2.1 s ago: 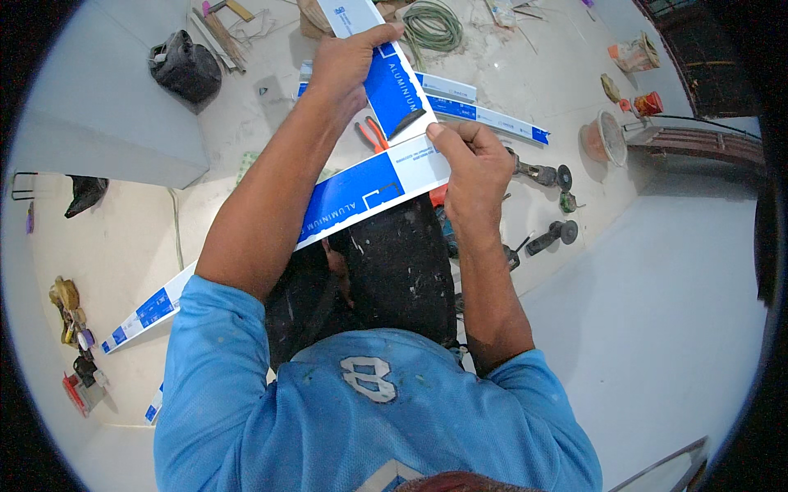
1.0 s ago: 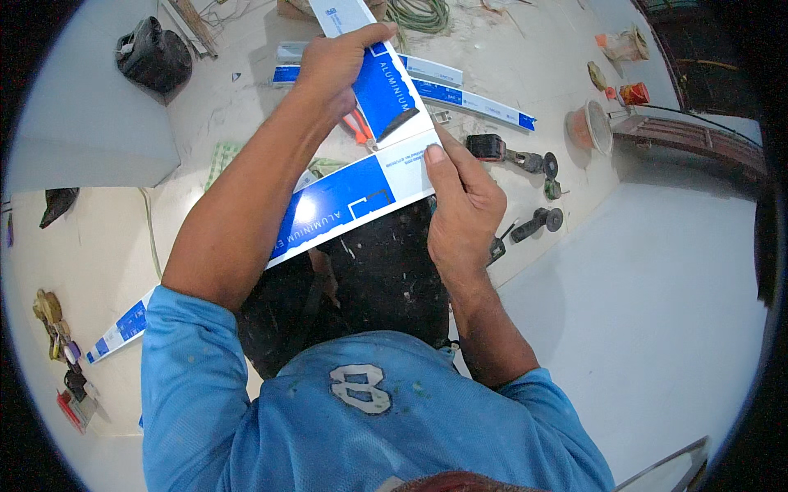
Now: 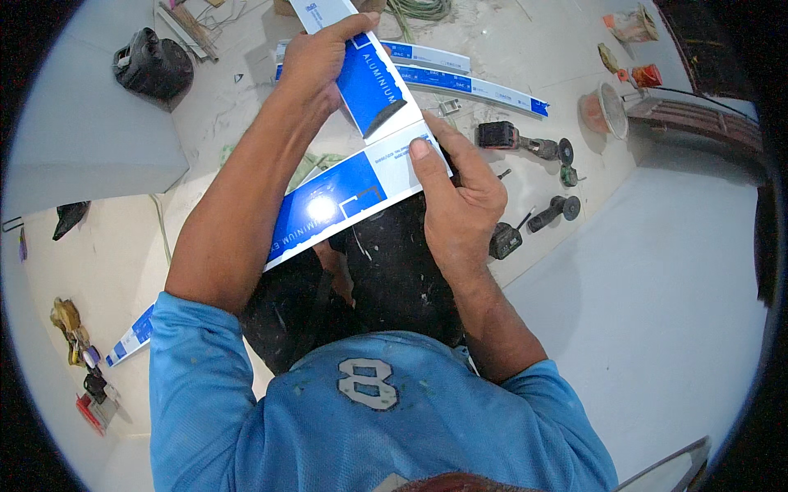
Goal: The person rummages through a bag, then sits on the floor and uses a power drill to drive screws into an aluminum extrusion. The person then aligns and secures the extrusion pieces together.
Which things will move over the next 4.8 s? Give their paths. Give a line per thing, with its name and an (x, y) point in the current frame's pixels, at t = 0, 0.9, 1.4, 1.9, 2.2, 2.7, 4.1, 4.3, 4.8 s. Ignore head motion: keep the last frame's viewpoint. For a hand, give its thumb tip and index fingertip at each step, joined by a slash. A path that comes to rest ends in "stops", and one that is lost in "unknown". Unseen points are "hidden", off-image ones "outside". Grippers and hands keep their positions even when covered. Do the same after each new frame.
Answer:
right hand: (418, 148)/(425, 116) (413, 120)/(417, 123) (414, 120)/(418, 119) (416, 118)/(419, 112) (416, 119)/(423, 111) (445, 131)/(451, 123) (421, 162)/(427, 125) stops

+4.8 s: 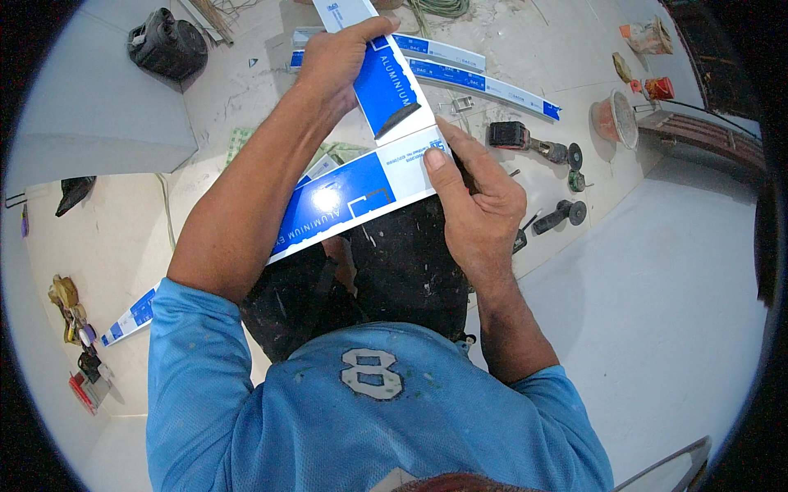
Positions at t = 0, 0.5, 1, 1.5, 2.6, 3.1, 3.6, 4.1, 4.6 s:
short blue-and-white aluminum extrusion: (377, 68) (377, 68) (375, 68) (373, 66) (372, 64) (368, 63) (343, 57) (335, 51) (345, 59)
thin blue marking tool: hidden hidden (452, 194) (449, 189) (447, 188) (437, 194) (428, 200) (401, 207) (400, 196)
left hand: (391, 28)/(380, 38) (392, 26)/(382, 37) (390, 23)/(380, 35) (389, 23)/(379, 35) (387, 24)/(376, 36) (384, 22)/(374, 36) (359, 18)/(353, 27) stops
right hand: (434, 159)/(440, 123) (435, 162)/(445, 122) (452, 215)/(463, 208) (445, 201)/(451, 203) (449, 195)/(450, 202) (435, 193)/(444, 200) (441, 232)/(451, 239) (417, 234)/(431, 242) (407, 212)/(419, 218)

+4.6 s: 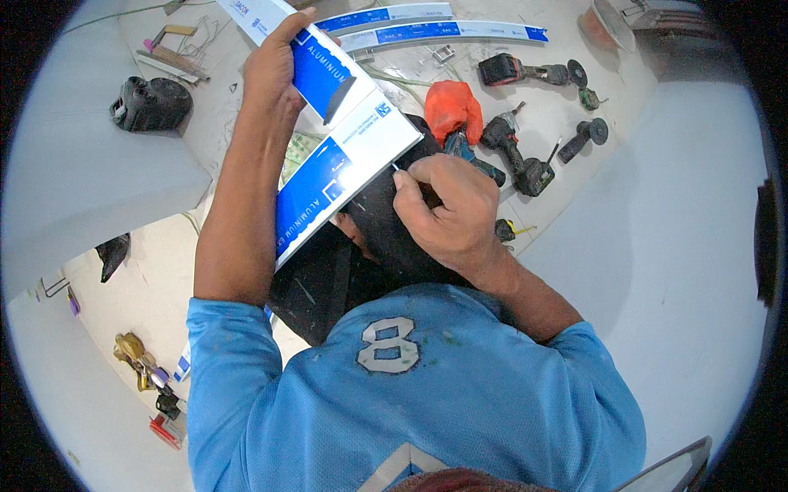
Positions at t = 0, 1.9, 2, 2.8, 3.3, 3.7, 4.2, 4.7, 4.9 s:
short blue-and-white aluminum extrusion: (308, 59) (319, 63) (318, 65) (326, 62) stops
left hand: (306, 18)/(302, 26) (312, 19)/(314, 30) (312, 20)/(314, 30) (315, 16)/(319, 26) (314, 16)/(317, 23) (318, 16)/(319, 26) (313, 17)/(315, 24) stops
right hand: (403, 182)/(415, 185) (394, 187)/(409, 179) (397, 185)/(414, 175) (350, 126)/(369, 95) (345, 127)/(370, 97) (351, 123)/(374, 93) (404, 190)/(421, 182) (406, 183)/(412, 183) (402, 183)/(412, 180)

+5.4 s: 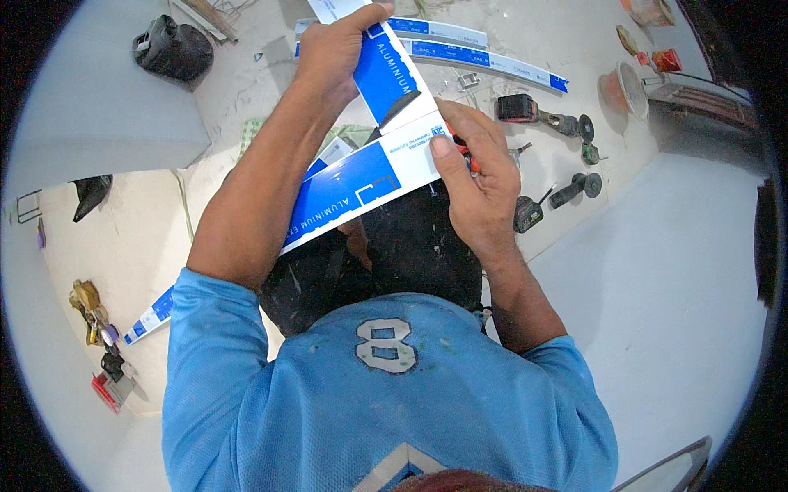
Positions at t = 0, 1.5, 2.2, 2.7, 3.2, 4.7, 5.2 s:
right hand: (439, 146)/(448, 104) (438, 150)/(443, 115) (437, 159)/(451, 121) (431, 202)/(442, 199) (428, 198)/(439, 199) (414, 124)/(438, 95) (435, 205)/(444, 201)

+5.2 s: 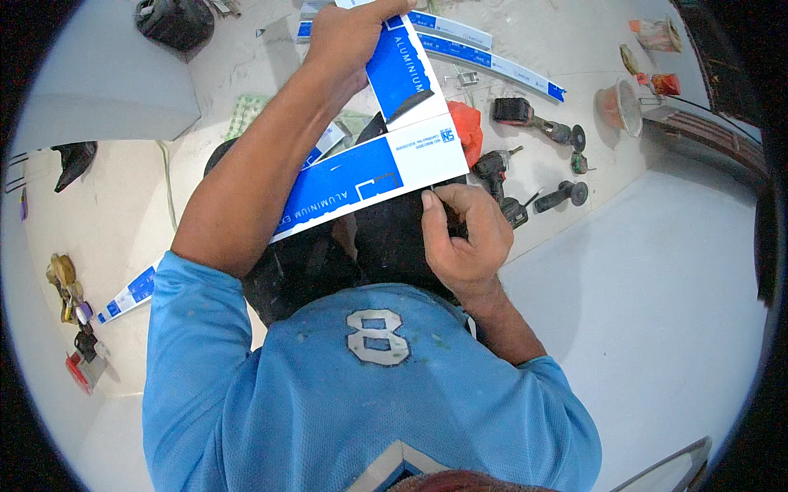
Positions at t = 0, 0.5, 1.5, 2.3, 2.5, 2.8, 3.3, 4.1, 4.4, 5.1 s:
short blue-and-white aluminum extrusion: (393, 53) (393, 53) (411, 72) (377, 33) (368, 24) (357, 19) (349, 1) outside outside (447, 30)
thin blue marking tool: (432, 188) hidden hidden (459, 238) (502, 177) (459, 111) (460, 110) hidden hidden hidden
left hand: (402, 0)/(396, 2) (401, 3)/(396, 5) (425, 20)/(419, 21) outside/(389, 6) outside/(387, 4) outside outside outside (366, 1)/(365, 27) (471, 91)/(463, 8)
right hand: (430, 199)/(441, 196) (426, 197)/(436, 195) (432, 219)/(447, 214) (469, 262)/(476, 264) (508, 216)/(510, 218) (487, 149)/(501, 151) (474, 118)/(499, 112) (361, 38)/outside (412, 1)/outside (472, 78)/outside

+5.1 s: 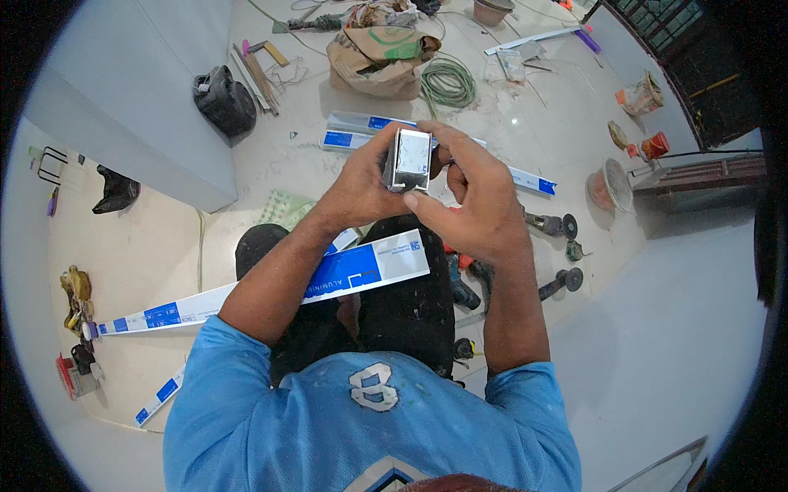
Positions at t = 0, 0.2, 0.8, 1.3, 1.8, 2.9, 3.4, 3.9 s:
short blue-and-white aluminum extrusion: (409, 160) (428, 172) (442, 179) (440, 180) (438, 180) (442, 178) (418, 169) (418, 168)
thin blue marking tool: hidden hidden (481, 151) (477, 151) hidden (546, 188) hidden hidden
left hand: (431, 204)/(427, 136) (442, 214)/(443, 150) (451, 221)/(458, 151) (448, 220)/(452, 160) (453, 218)/(456, 156) (441, 216)/(449, 158) (419, 205)/(442, 149) (434, 224)/(501, 188)
right hand: (420, 197)/(426, 133) (444, 189)/(444, 152) (453, 186)/(468, 165) (447, 185)/(465, 167) (459, 195)/(465, 185) (543, 177)/(544, 174) (498, 207)/(492, 206) (443, 135)/(416, 146)

